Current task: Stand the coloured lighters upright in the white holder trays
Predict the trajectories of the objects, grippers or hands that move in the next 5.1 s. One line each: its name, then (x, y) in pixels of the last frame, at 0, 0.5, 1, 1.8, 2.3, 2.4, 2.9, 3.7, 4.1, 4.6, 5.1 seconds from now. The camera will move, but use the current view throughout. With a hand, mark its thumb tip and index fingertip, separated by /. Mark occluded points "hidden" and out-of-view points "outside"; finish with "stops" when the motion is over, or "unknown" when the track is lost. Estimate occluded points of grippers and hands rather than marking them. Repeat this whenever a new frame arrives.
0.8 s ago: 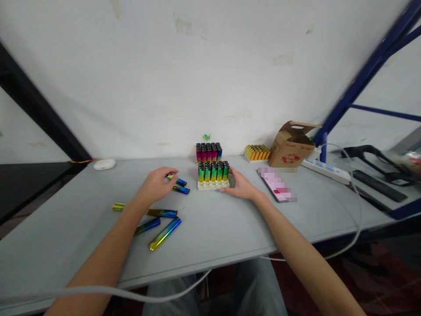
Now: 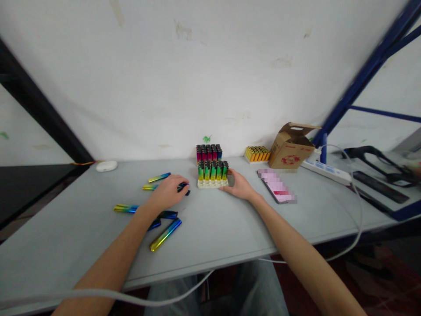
blue-to-yellow gradient lighter: (182, 184) (182, 184) (182, 184) (187, 184) (187, 182) (186, 179) (187, 177) (178, 179) (178, 178) stops
left hand: (189, 186)/(189, 186) (178, 175)/(182, 177) (158, 162)/(164, 166) (185, 184)/(188, 179) (186, 183)/(190, 183) (185, 180)/(189, 179) (194, 175)/(194, 181) (174, 166)/(174, 190) (175, 166)/(178, 187) (180, 170)/(180, 187) (181, 171)/(181, 187)
right hand: (220, 188)/(224, 171) (232, 170)/(231, 167) (234, 174)/(231, 179) (231, 175)/(228, 174) stops

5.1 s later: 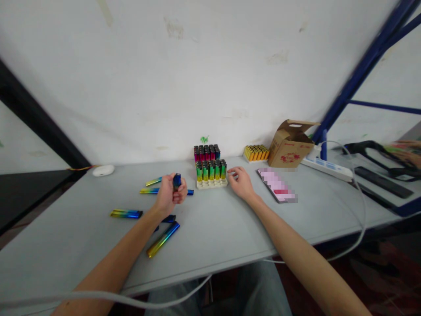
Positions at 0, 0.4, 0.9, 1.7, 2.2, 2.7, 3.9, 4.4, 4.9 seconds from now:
blue-to-yellow gradient lighter: (177, 183) (179, 184) (180, 183) (187, 181) (188, 178) (193, 181) (199, 177) (199, 178) (197, 180)
left hand: (178, 173)/(179, 190) (180, 174)/(181, 190) (181, 171)/(183, 190) (193, 177)/(196, 176) (192, 180)/(189, 168) (194, 180)/(193, 171) (197, 177)/(194, 169) (198, 177)/(196, 174) (203, 182)/(196, 176)

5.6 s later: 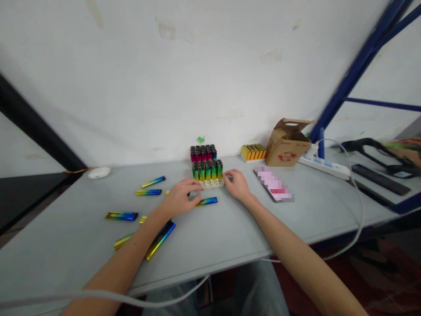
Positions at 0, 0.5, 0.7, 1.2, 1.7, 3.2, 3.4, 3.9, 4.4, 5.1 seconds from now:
blue-to-yellow gradient lighter: (207, 202) (204, 191) (195, 183) (195, 179) (195, 179) hidden hidden hidden hidden (195, 176)
blue-to-yellow gradient lighter: (168, 192) (168, 192) hidden hidden hidden (191, 186) (192, 185) (192, 185) (195, 188) (200, 193)
left hand: (200, 195)/(205, 192) (201, 192)/(204, 190) (195, 187)/(198, 181) (194, 180)/(195, 180) (193, 180)/(192, 171) (194, 184)/(200, 182) (193, 184)/(201, 182) (195, 186)/(197, 182) (200, 186)/(203, 186) (208, 193)/(210, 200)
right hand: (225, 177)/(223, 177) (225, 177)/(223, 177) (225, 177)/(223, 178) (225, 177)/(222, 178) (225, 178)/(222, 178) (226, 179)/(223, 178) (226, 179)/(223, 178) (226, 179)/(223, 178) (224, 174)/(219, 174) (208, 184)/(204, 187)

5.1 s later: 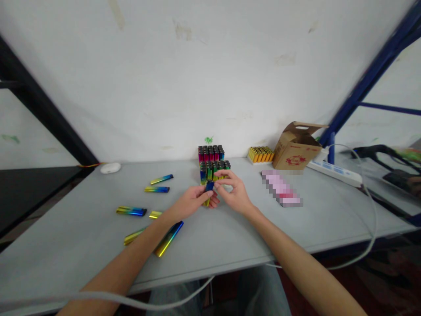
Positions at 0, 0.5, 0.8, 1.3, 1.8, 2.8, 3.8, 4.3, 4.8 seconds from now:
blue-to-yellow gradient lighter: (209, 192) (209, 193) (209, 194) (199, 184) (196, 183) (194, 186) (194, 186) (194, 187) (199, 186)
left hand: (216, 193)/(217, 199) (216, 194)/(218, 203) (216, 195)/(217, 203) (201, 185)/(202, 193) (198, 178)/(201, 185) (194, 176)/(195, 189) (194, 178)/(197, 188) (192, 176)/(199, 186) (212, 187)/(210, 185)
right hand: (216, 184)/(212, 187) (216, 185)/(212, 187) (216, 185)/(212, 188) (230, 174)/(226, 175) (227, 179)/(228, 176) (229, 177)/(229, 173) (228, 177)/(228, 173) (228, 177)/(228, 173) (233, 173)/(228, 171)

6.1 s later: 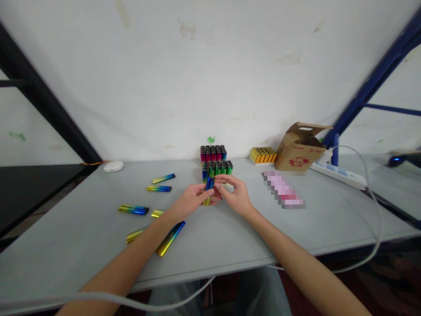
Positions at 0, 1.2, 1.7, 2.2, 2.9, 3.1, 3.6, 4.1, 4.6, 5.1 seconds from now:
blue-to-yellow gradient lighter: (209, 190) (217, 178) (213, 176) stops
blue-to-yellow gradient lighter: (164, 178) (164, 178) (164, 178) (164, 178) (164, 178) (164, 178) (173, 181) (193, 175) (199, 183) (200, 185)
left hand: (218, 192)/(219, 190) (204, 190)/(206, 190) (205, 192)/(206, 191) (205, 193)/(206, 191) (204, 192)/(205, 193) (193, 183)/(195, 183) (176, 182)/(176, 178) (192, 171)/(198, 171) (202, 175)/(206, 183) (204, 180)/(206, 183)
right hand: (216, 185)/(215, 179) (221, 175)/(219, 171) (218, 175)/(215, 171) (217, 175)/(214, 171) (220, 175)/(213, 170) (222, 176)/(213, 169) (236, 171)/(236, 161) (236, 170)/(235, 163) (227, 176)/(222, 174) (232, 172)/(228, 172)

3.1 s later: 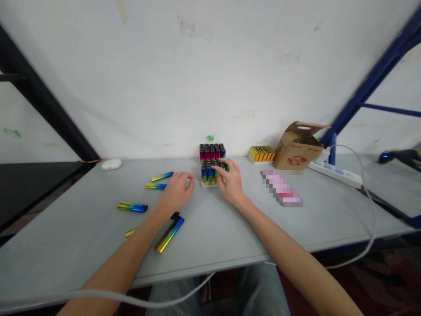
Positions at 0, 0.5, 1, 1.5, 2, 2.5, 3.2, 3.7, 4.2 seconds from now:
blue-to-yellow gradient lighter: (162, 176) (172, 179) (192, 173) (198, 181) (199, 183) (191, 181) stops
left hand: (191, 181)/(193, 181) (175, 180)/(174, 176) (191, 169)/(197, 169) (201, 174)/(205, 181) (203, 178)/(205, 181) (189, 169)/(193, 187) (195, 174)/(195, 189) stops
right hand: (220, 175)/(212, 167) (234, 170)/(235, 160) (235, 168)/(234, 161) (225, 174)/(221, 172) (231, 171)/(226, 170) (221, 187)/(226, 172) stops

